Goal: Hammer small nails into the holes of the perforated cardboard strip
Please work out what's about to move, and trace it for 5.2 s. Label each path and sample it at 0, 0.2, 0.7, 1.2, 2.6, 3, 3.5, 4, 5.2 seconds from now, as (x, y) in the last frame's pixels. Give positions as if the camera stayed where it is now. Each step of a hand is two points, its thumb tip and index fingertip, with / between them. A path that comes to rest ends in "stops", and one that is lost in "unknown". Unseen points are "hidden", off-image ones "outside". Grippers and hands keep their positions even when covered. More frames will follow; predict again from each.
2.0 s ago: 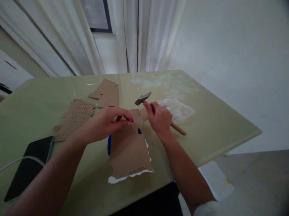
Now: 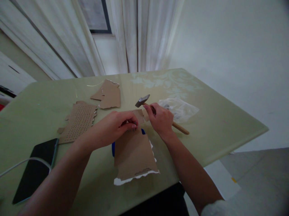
wooden-handled hammer: (161, 115) (161, 115) (161, 115) (175, 120) (179, 134) (177, 135) (182, 133) (180, 128) (174, 135)
left hand: (135, 125)/(137, 128) (135, 125)/(137, 129) (136, 126)/(138, 129) (136, 128)/(138, 129) (136, 130)/(138, 131) (137, 131)/(137, 131) (137, 130)/(138, 131) (136, 141)/(139, 128) (135, 141)/(139, 123)
right hand: (144, 104)/(149, 110) (144, 104)/(149, 110) (144, 105)/(149, 110) (155, 105)/(157, 113) (152, 117)/(156, 122) (151, 118)/(155, 124) (152, 116)/(158, 122) (154, 114)/(158, 120) (148, 122)/(154, 126)

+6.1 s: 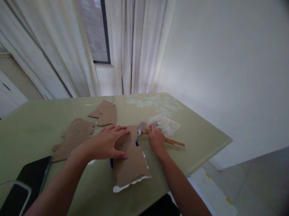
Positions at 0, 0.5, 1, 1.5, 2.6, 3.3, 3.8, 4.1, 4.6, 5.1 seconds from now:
half-perforated cardboard strip with torn white edge: (129, 154) (129, 154) (129, 154) (129, 154) (132, 133) (132, 140) (131, 142) (133, 138) (131, 142) (131, 147)
left hand: (126, 156)/(129, 131) (131, 165)/(134, 135) (129, 156)/(132, 133) (115, 140)/(118, 143) unknown
right hand: (151, 127)/(150, 128) (145, 131)/(148, 129) (148, 131)/(148, 129) (149, 130)/(148, 128) (132, 121)/(131, 123) (131, 132)/(129, 130) (128, 134)/(129, 134) (131, 131)/(131, 130) (128, 135)/(130, 136) (128, 138)/(133, 140)

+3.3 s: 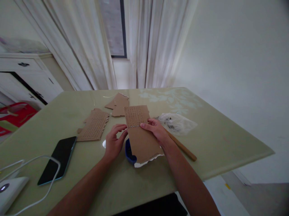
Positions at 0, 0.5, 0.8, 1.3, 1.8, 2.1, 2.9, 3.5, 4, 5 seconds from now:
half-perforated cardboard strip with torn white edge: (141, 133) (140, 135) (142, 131) (140, 135) (139, 139) (140, 137) (142, 131) (140, 138) (142, 135) (143, 133)
small nail: hidden hidden hidden hidden (127, 135) (128, 138) (116, 131) hidden hidden (116, 132)
left hand: (127, 129)/(128, 129) (126, 130)/(127, 132) (124, 128)/(125, 122) (127, 132)/(129, 132) (125, 136)/(126, 139) (124, 137)/(129, 137) (115, 129)/(114, 131) (127, 133)/(128, 135) (126, 132)/(128, 126) (109, 127)/(109, 128)
right hand: (140, 124)/(139, 123) (137, 127)/(138, 127) (140, 124)/(141, 123) (137, 128)/(140, 129) (137, 130)/(142, 133) (137, 129)/(141, 132) (141, 123)/(142, 123) (138, 129)/(138, 128) (139, 127)/(140, 127) (141, 123)/(142, 124)

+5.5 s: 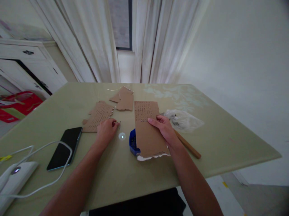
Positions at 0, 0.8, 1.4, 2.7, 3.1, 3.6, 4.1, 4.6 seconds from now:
half-perforated cardboard strip with torn white edge: (149, 128) (147, 134) (148, 130) (149, 126) (148, 127) (147, 130) (144, 138) (147, 133)
left hand: (117, 123)/(116, 123) (133, 128)/(134, 131) (130, 128)/(132, 118) (114, 123)/(114, 124) (115, 124)/(114, 124) (124, 120)/(125, 118) (132, 131)/(138, 130) (127, 126)/(129, 117)
right hand: (147, 119)/(147, 119) (146, 125)/(145, 123) (146, 122)/(146, 122) (150, 118)/(149, 117) (149, 120)/(148, 119) (148, 122)/(146, 121) (144, 132)/(141, 127) (146, 125)/(145, 125)

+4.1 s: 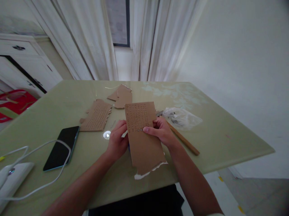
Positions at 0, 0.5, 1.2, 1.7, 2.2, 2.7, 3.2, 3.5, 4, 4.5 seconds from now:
half-perforated cardboard strip with torn white edge: (144, 137) (146, 132) (141, 135) (146, 128) (145, 130) (145, 142) (144, 142) (141, 143) (142, 137) (142, 136)
left hand: (132, 130)/(137, 129) (126, 125)/(128, 116) (127, 130)/(131, 132) (112, 119)/(112, 121) (114, 118)/(115, 117) (138, 135)/(138, 137) (138, 135)/(138, 138) (138, 138)/(136, 141) (134, 131)/(135, 131) (135, 130)/(137, 129)
right hand: (143, 130)/(140, 126) (146, 124)/(144, 123) (142, 128)/(139, 127) (149, 119)/(147, 119) (148, 121)/(146, 120) (148, 133)/(143, 127) (146, 135)/(142, 130) (144, 137)/(140, 133) (143, 132)/(141, 127) (143, 129)/(139, 126)

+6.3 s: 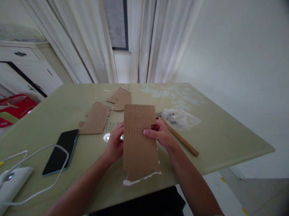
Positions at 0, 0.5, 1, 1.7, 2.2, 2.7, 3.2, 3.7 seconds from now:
half-perforated cardboard strip with torn white edge: (140, 140) (140, 135) (137, 137) (140, 130) (139, 131) (136, 141) (135, 136) (135, 139)
small nail: hidden hidden (137, 132) (108, 123) (108, 124) stops
left hand: (135, 135)/(136, 135) (117, 123)/(119, 113) (133, 132)/(136, 130) (107, 122)/(107, 123) (112, 120)/(113, 121) unknown
right hand: (143, 134)/(140, 128) (143, 128)/(141, 124) (138, 133)/(137, 128) (145, 122)/(145, 122) (145, 125)/(144, 124) (144, 135)/(139, 131) (141, 130)/(140, 124) (137, 131)/(136, 128)

